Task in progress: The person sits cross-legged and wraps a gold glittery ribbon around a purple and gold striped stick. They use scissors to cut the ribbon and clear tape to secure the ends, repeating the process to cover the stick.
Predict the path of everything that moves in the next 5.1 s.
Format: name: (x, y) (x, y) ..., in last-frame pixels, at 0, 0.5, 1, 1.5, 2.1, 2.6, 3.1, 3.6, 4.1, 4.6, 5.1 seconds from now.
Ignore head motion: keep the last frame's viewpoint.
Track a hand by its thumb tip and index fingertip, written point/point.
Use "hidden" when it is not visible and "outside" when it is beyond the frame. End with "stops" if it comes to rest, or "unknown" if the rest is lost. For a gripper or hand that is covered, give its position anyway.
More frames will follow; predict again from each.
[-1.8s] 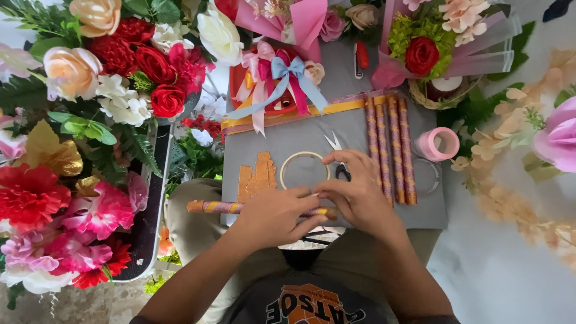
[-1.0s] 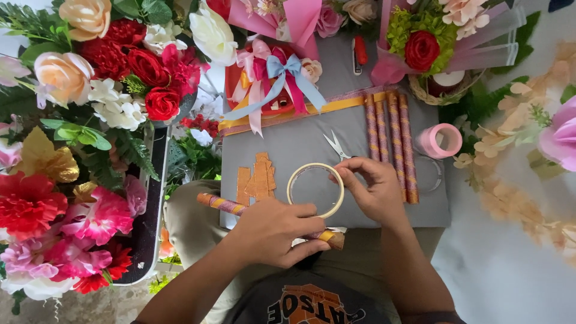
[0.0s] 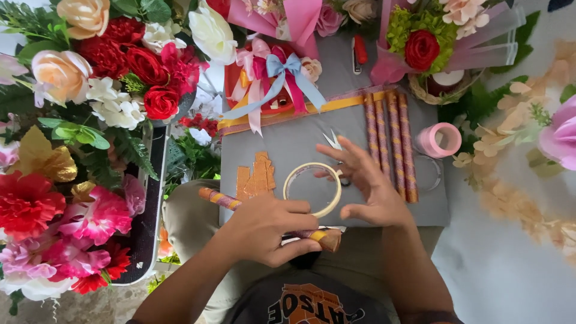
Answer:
purple and gold striped stick: (268, 218) (265, 209) (256, 204) (253, 206) (261, 208) (264, 211) (264, 212) (265, 211) (265, 212) (258, 209) (271, 191)
roll of clear tape: (311, 190) (305, 175) (294, 167) (291, 167) (297, 170) (299, 174) (301, 175) (301, 176) (301, 176) (297, 172) (305, 163)
black-handled scissors: (342, 156) (342, 156) (340, 160) (349, 154) (353, 194) (339, 185) (340, 184) (340, 183) (340, 184) (351, 174) (345, 170)
gold glittery ribbon: (331, 240) (329, 215) (323, 204) (319, 207) (324, 214) (327, 220) (327, 221) (328, 220) (327, 221) (325, 215) (327, 201)
left hand: (319, 245)/(307, 237) (320, 221)/(303, 220) (313, 209)/(303, 208) (308, 212)/(303, 210) (309, 219)/(303, 216) (310, 225)/(307, 221) (311, 225)/(308, 221) (312, 224)/(307, 221) (312, 224)/(307, 222) (315, 218)/(300, 217) (325, 196)/(311, 194)
right hand: (336, 219)/(338, 134) (319, 198)/(332, 144) (345, 170)/(353, 161) (351, 173)/(365, 158) (336, 207)/(344, 166) (329, 208)/(332, 168) (330, 208)/(333, 170) (331, 208)/(334, 170) (332, 206)/(335, 171) (339, 194)/(351, 160) (351, 184)/(355, 161)

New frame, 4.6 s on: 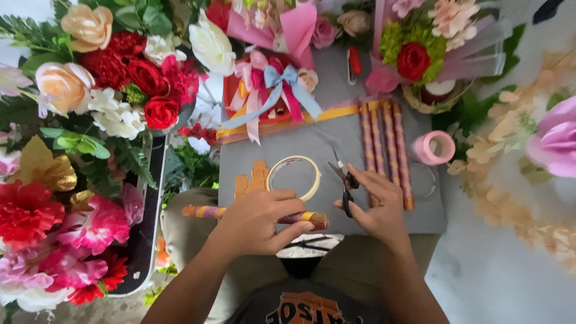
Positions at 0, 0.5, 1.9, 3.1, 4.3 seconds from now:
purple and gold striped stick: (255, 216) (268, 198) (237, 216) (241, 217) (243, 215)
roll of clear tape: (293, 179) (302, 171) stops
black-handled scissors: (346, 181) (341, 177) (330, 181) stops
gold glittery ribbon: (320, 221) (323, 208) (305, 203) (311, 201) (314, 201)
left hand: (311, 225)/(297, 224) (321, 203)/(308, 201) (294, 209)/(286, 210) (302, 207)/(293, 207) (306, 205)/(295, 209)
right hand: (335, 200)/(346, 167) (348, 191)/(351, 168) (320, 173)/(324, 173) (315, 204)/(310, 199) (316, 204)/(312, 200)

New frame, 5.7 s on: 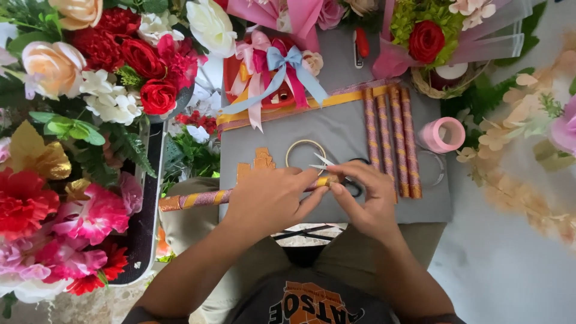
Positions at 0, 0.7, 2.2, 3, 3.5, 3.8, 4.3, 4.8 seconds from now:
purple and gold striped stick: (248, 193) (271, 122) (275, 135) (275, 139) (280, 144) (280, 139) (272, 138) (275, 137)
gold glittery ribbon: (333, 181) (353, 123) (355, 128) (357, 135) (361, 134) (363, 132) (355, 132) (355, 133)
left hand: (320, 188)/(306, 188) (316, 135)/(314, 120) (325, 128)/(330, 110) (307, 137)/(342, 120) (328, 152)/(344, 112) (304, 148)/(351, 129) (300, 141)/(341, 121) (298, 137)/(339, 119)
right hand: (330, 184)/(328, 169) (355, 116)/(345, 111) (350, 129)/(348, 148) (352, 133)/(356, 149) (354, 140)/(355, 129) (357, 138)/(358, 124) (354, 143)/(349, 150) (353, 134)/(354, 156)

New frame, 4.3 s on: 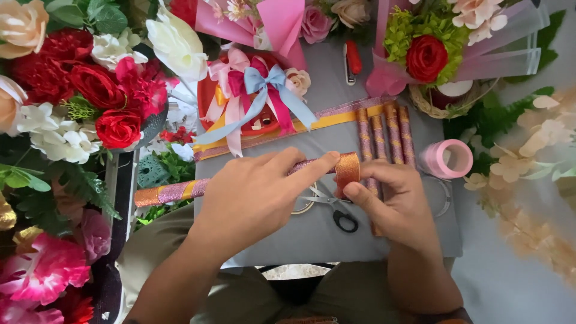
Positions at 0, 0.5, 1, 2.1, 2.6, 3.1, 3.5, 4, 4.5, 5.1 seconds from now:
left hand: (283, 181)/(329, 159) (279, 177)/(327, 157) (289, 185)/(331, 159) (290, 182)/(339, 165) (286, 177)/(328, 159) (288, 177)/(330, 158) (286, 180)/(330, 157) (293, 180)/(332, 160) (294, 188)/(335, 162) (283, 175)/(327, 158)
right hand: (346, 185)/(340, 191) (345, 176)/(347, 200) (345, 176)/(345, 199) (351, 174)/(348, 152) (349, 175)/(352, 196) (348, 173)/(350, 189) (346, 172)/(350, 193) (346, 173)/(350, 190) (348, 175)/(350, 158) (347, 177)/(348, 143)

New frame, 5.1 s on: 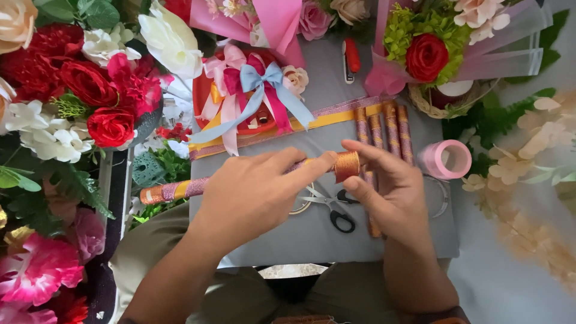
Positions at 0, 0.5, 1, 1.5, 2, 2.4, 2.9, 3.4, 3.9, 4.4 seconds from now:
purple and gold striped stick: (249, 180) (253, 181) (252, 184) (256, 190) (255, 181) (250, 180) (251, 181) (254, 183) (259, 188) (271, 190)
gold glittery ribbon: (347, 166) (347, 169) (346, 168) (347, 170) (346, 168) (342, 166) (342, 163) (344, 163) (345, 166) (347, 179)
left hand: (280, 176)/(325, 160) (287, 176)/(325, 159) (304, 182)/(323, 157) (306, 190)/(323, 144) (297, 185)/(326, 162) (295, 179)/(317, 154) (304, 177)/(312, 159) (310, 179)/(318, 160) (311, 182)/(316, 164) (326, 199)/(324, 176)
right hand: (345, 179)/(346, 143) (347, 174)/(350, 200) (344, 173)/(348, 195) (346, 178)/(348, 145) (344, 172)/(341, 157) (343, 176)/(343, 198) (342, 171)/(346, 196) (345, 170)/(345, 191) (346, 173)/(350, 188) (343, 190)/(346, 167)

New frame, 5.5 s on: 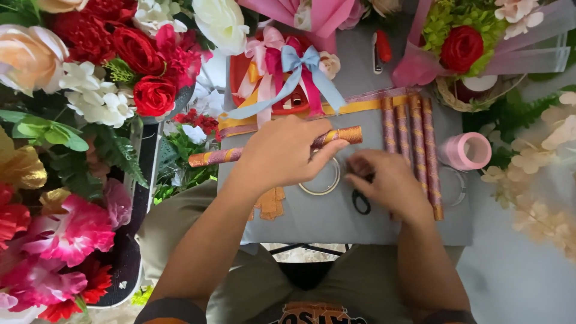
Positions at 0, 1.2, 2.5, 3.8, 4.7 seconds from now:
purple and gold striped stick: (275, 148) (302, 176) (307, 167) (300, 155) (320, 167)
roll of clear tape: (319, 174) (347, 145) (347, 135) (334, 114) (354, 130)
black-handled scissors: (353, 186) (353, 186) (353, 186) (401, 155) (387, 161)
gold glittery ribbon: (351, 135) (380, 185) (380, 175) (363, 158) (380, 179)
left hand: (337, 141)/(322, 147) (368, 190)/(348, 185) (370, 183)/(351, 176) (352, 161)/(323, 165) (370, 180)/(343, 182)
right hand: (348, 180)/(349, 165) (369, 163)/(366, 160) (386, 138)/(383, 139) (403, 167)/(411, 160) (378, 177)/(379, 138)

